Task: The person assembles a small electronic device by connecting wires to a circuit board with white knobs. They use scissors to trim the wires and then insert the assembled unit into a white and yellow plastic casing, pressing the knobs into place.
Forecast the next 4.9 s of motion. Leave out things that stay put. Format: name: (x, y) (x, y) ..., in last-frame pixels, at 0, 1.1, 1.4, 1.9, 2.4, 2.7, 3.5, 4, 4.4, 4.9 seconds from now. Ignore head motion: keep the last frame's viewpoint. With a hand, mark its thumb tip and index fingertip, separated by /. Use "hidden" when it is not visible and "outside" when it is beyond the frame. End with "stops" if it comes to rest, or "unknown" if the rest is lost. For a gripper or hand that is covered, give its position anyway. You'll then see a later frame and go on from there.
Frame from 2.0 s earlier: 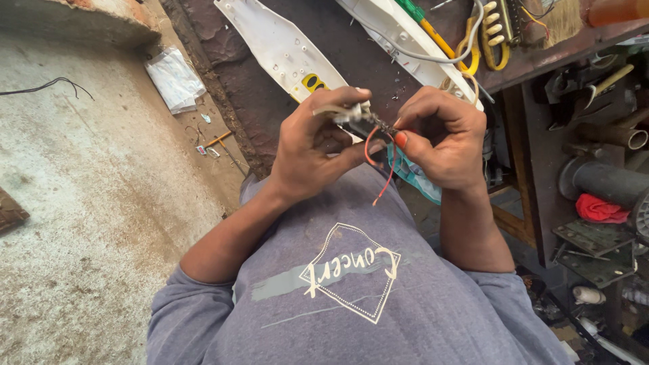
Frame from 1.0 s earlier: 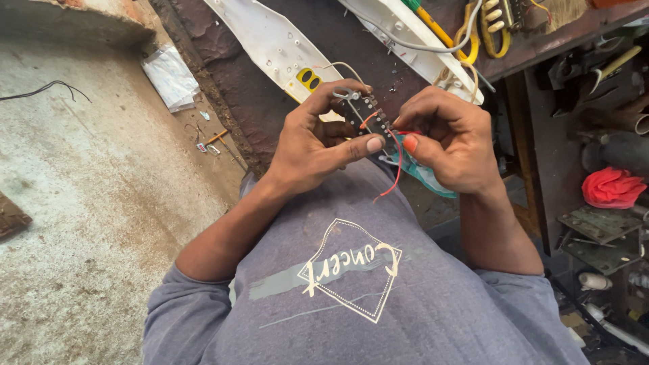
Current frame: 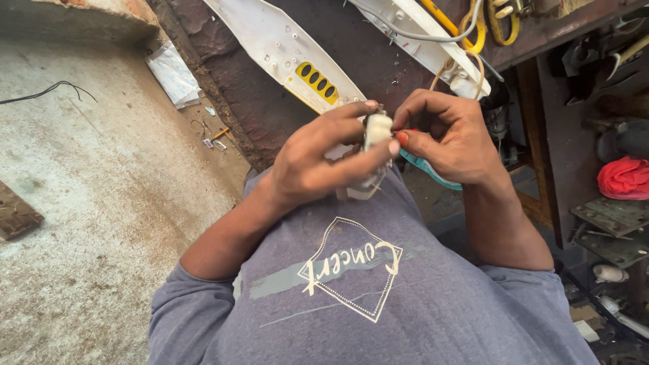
black switch board with white knobs: (373, 144) (363, 119) (365, 122) (364, 122) (364, 118) (364, 120) (345, 112) (346, 108) (342, 91) (329, 86)
yellow-handled scissors: (488, 18) (488, 18) (488, 18) (488, 18) (488, 18) (488, 18) (488, 18) (484, 24) (524, 66) (442, 193)
thin wire with red sleeve: (404, 131) (402, 136) (393, 136) (398, 133) (403, 131) (399, 129) (385, 124) (382, 123) (376, 102) (362, 102)
left hand: (374, 149)/(393, 144) (370, 141)/(368, 96) (373, 141)/(370, 97) (378, 143)/(369, 97) (372, 139)/(364, 88) (376, 144)/(366, 85) (355, 129)/(344, 85) (353, 127)/(346, 82) (346, 109)/(335, 66) (334, 96)/(333, 59)
right hand: (398, 134)/(397, 127) (395, 142)/(406, 117) (388, 141)/(402, 130) (404, 135)/(400, 139) (399, 138)/(402, 122) (399, 139)/(402, 123) (494, 43)/(498, 32) (477, 33)/(493, 16) (553, 80)/(532, 96) (481, 245)/(431, 234)

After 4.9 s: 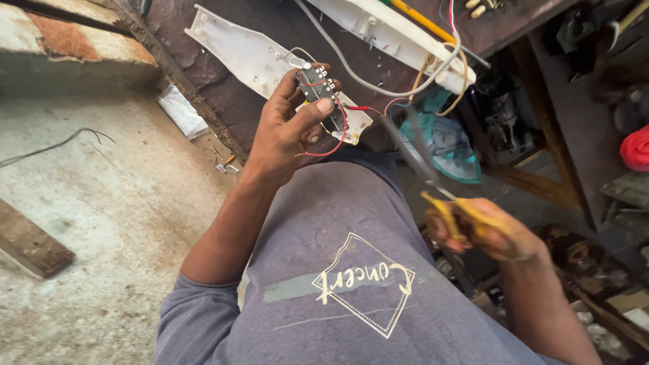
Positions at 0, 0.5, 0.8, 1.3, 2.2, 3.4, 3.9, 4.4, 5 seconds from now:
black switch board with white knobs: (320, 96) (343, 108) (344, 109) (344, 106) (337, 110) hidden hidden hidden hidden
yellow-handled scissors: (438, 191) (380, 161) (375, 146) (373, 142) (365, 140) (467, 116) (347, 105) (393, 93) (407, 95)
thin wire with red sleeve: (357, 107) (378, 121) (383, 119) (380, 115) (373, 119) (332, 129) (326, 133) (337, 132) (347, 132)
left hand: (326, 106)/(323, 70) (352, 123)/(344, 77) (347, 122)/(353, 86) (343, 119)/(350, 85) (332, 121)/(351, 87) (324, 45)/(316, 36) (315, 138)/(316, 127) (326, 129)/(325, 121) (336, 127)/(332, 127)
right hand: (493, 238)/(443, 231) (374, 222)/(379, 196) (350, 200)/(379, 167) (350, 188)/(380, 166) (350, 203)/(373, 150) (420, 172)/(422, 151) (342, 141)/(354, 129) (352, 140)/(369, 128) (357, 137)/(372, 126)

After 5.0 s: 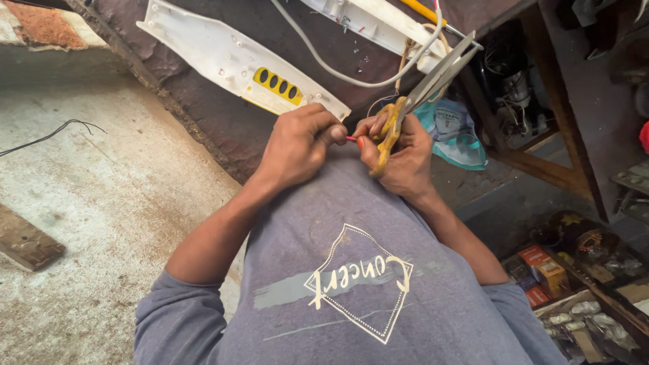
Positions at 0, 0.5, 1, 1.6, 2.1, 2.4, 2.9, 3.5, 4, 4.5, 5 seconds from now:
yellow-handled scissors: (411, 103) (377, 141) (417, 97) (443, 91) (462, 101) (408, 138) (410, 123) (416, 120) (408, 138) (471, 117) (423, 127)
thin wire with red sleeve: (351, 139) (354, 137) (357, 135) (355, 116) (364, 102) (372, 94) (408, 86) (423, 90) (409, 89) (411, 107) (396, 101)
left hand: (339, 133)/(336, 134) (344, 152)/(336, 149) (351, 155)/(349, 136) (348, 121)/(367, 115) (362, 118)/(371, 101) (370, 112)/(376, 89) (391, 108)/(390, 75) (398, 111)/(369, 85) (399, 105)/(397, 80) (403, 115)/(420, 79) (402, 107)/(402, 75)
right hand: (362, 143)/(377, 132) (354, 144)/(368, 139) (369, 134)/(384, 128) (369, 129)/(386, 122) (392, 142)/(416, 132) (373, 183)/(411, 162) (367, 166)/(413, 157) (382, 145)/(420, 142) (403, 189)/(390, 169) (420, 193)/(436, 144) (398, 183)/(433, 163)

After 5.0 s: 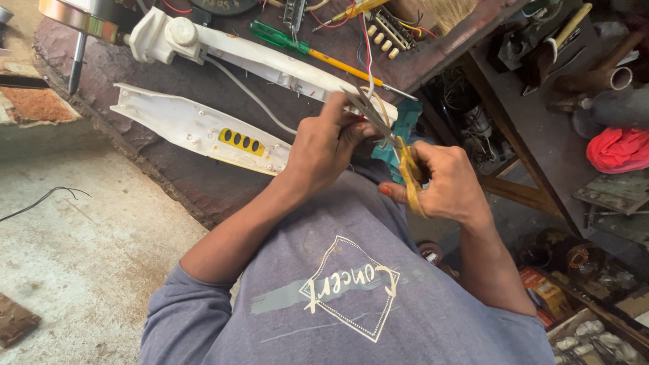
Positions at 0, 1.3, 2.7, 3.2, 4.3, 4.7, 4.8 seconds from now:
yellow-handled scissors: (393, 140) (382, 146) (453, 117) (393, 133) (379, 126) (367, 134) (366, 134)
thin wire with red sleeve: (363, 119) (377, 111) (374, 92) (364, 87) (357, 88) (340, 114) (339, 115)
left hand: (370, 124)/(364, 96) (393, 122)/(346, 139) (366, 109)/(382, 120) (349, 104)/(355, 91) (356, 123)/(347, 87) (335, 98)/(330, 99) (334, 100)/(330, 104)
right hand: (379, 194)/(409, 171) (398, 207)/(385, 202) (441, 159)/(417, 162) (357, 192)/(391, 167) (344, 171)/(396, 157) (340, 178)/(392, 158) (340, 177)/(392, 157)

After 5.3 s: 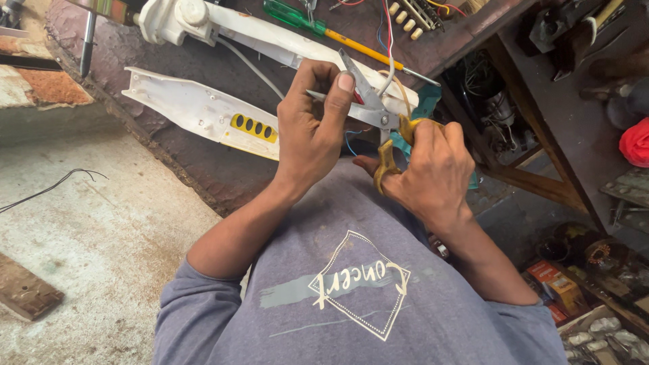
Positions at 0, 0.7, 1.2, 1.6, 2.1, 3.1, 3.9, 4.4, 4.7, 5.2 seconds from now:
thin wire with red sleeve: (358, 97) (357, 102) (357, 106) (358, 97) (360, 86) (357, 86) (365, 85) (370, 94) (371, 95) (373, 90)
left hand: (347, 80)/(348, 81) (348, 87)/(350, 86) (349, 86)/(355, 82) (351, 101)/(351, 90) (357, 121)/(360, 103) (358, 112)/(360, 96) (369, 118)/(369, 105) (369, 121)/(370, 101) (369, 120)/(371, 98) (372, 120)/(374, 111)
right hand: (354, 163)/(411, 143) (347, 166)/(406, 141) (348, 168)/(402, 146) (362, 154)/(402, 151) (373, 156)/(400, 157) (353, 164)/(401, 137) (358, 162)/(411, 136) (359, 178)/(408, 143) (358, 174)/(411, 143) (363, 153)/(405, 147)

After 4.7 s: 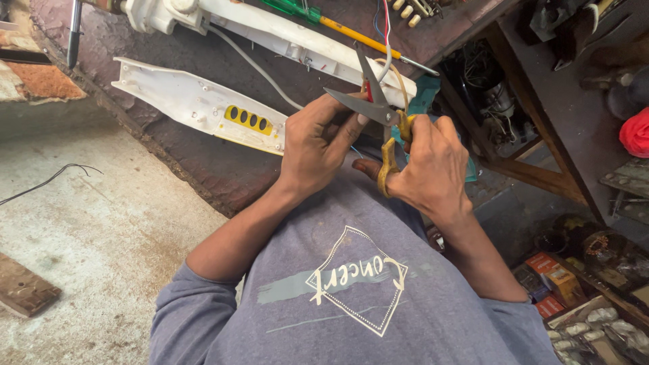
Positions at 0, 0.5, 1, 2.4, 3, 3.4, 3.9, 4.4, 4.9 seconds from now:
yellow-handled scissors: (389, 116) (388, 116) (386, 125) (382, 126) (403, 123) (415, 136) (405, 134) (416, 138) (404, 123)
thin wire with red sleeve: (367, 89) (369, 84) (368, 86) (364, 82) (382, 79) (400, 91) (399, 91) (372, 105) (381, 106)
left hand: (365, 114)/(367, 92) (368, 115)/(370, 106) (368, 117)/(367, 113) (362, 111)/(365, 100) (365, 106)/(368, 91) (381, 117)/(379, 103) (376, 112)/(374, 99) (366, 105)/(373, 102) (367, 114)/(370, 96)
right hand: (355, 170)/(408, 138) (360, 148)/(402, 142) (371, 151)/(396, 149) (357, 180)/(394, 154) (388, 188)/(425, 148) (412, 195)/(428, 165) (404, 194)/(419, 169) (399, 176)/(413, 176) (389, 181)/(424, 148)

